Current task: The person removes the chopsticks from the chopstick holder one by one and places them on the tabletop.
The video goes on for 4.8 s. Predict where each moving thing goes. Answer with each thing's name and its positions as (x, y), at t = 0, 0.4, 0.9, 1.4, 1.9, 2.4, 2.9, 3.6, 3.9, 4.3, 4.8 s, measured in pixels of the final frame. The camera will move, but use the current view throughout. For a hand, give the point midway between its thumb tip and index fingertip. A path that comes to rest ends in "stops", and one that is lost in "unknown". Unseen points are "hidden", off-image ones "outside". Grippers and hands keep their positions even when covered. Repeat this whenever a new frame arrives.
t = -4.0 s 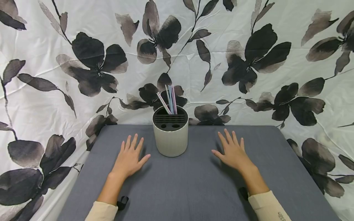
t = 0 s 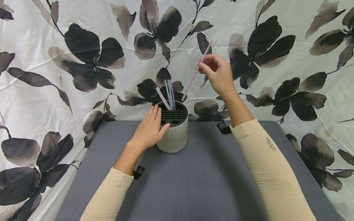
pink straw-like chopstick: (197, 71) (210, 82) (212, 110) (209, 134) (204, 145) (202, 149) (201, 150) stops
right hand: (203, 64) (216, 74) (218, 101) (214, 122) (208, 134) (206, 138) (205, 139) (205, 139) (205, 134) (202, 124) (193, 107)

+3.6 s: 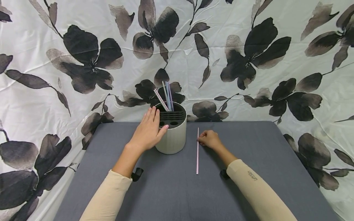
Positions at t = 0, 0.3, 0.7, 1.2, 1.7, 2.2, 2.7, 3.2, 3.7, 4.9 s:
pink straw-like chopstick: (161, 100) (161, 100) (161, 100) (161, 100) (161, 100) (161, 100) (160, 101) (161, 100) (169, 95) (208, 70)
right hand: (203, 139) (204, 134) (200, 124) (191, 107) (175, 101) (168, 102) (166, 102) (167, 104) (174, 97) (210, 71)

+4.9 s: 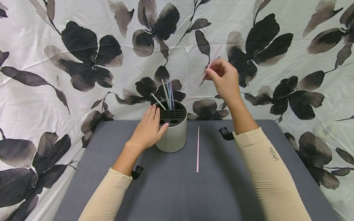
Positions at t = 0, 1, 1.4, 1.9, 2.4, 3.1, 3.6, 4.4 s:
pink straw-like chopstick: (209, 68) (216, 121) (213, 135) (212, 146) (212, 149) stops
right hand: (211, 69) (221, 111) (217, 124) (216, 134) (214, 138) (214, 139) (214, 133) (202, 108)

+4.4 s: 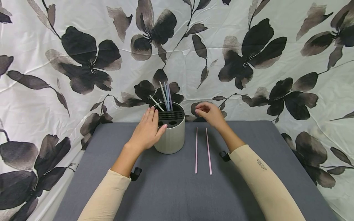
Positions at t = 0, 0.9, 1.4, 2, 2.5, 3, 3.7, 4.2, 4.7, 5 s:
purple straw-like chopstick: (170, 98) (170, 98) (170, 98) (176, 92) (186, 83) (208, 74) (222, 109) (220, 131) (222, 141) (224, 141)
right hand: (200, 110) (178, 95) (173, 96) (179, 88) (194, 72) (216, 64) (227, 96) (224, 117) (223, 128) (223, 128)

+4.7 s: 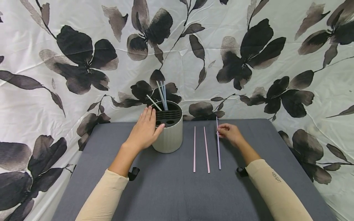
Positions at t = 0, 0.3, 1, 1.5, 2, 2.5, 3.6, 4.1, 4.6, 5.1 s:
purple straw-like chopstick: (218, 143) (221, 143) (219, 147) (215, 157) (215, 166) stops
right hand: (222, 129) (221, 129) (221, 135) (221, 142) (221, 139) (212, 125) (179, 97) (169, 92) (163, 94) (162, 97)

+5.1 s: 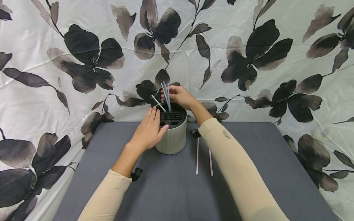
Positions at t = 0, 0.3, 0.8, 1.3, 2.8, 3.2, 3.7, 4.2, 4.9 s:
purple straw-like chopstick: (166, 95) (167, 95) (168, 94) (171, 93) (205, 79) (219, 98) (229, 118) (231, 130) (229, 144)
right hand: (167, 93) (169, 93) (171, 93) (174, 89) (213, 66) (226, 84) (235, 102) (235, 117) (231, 130)

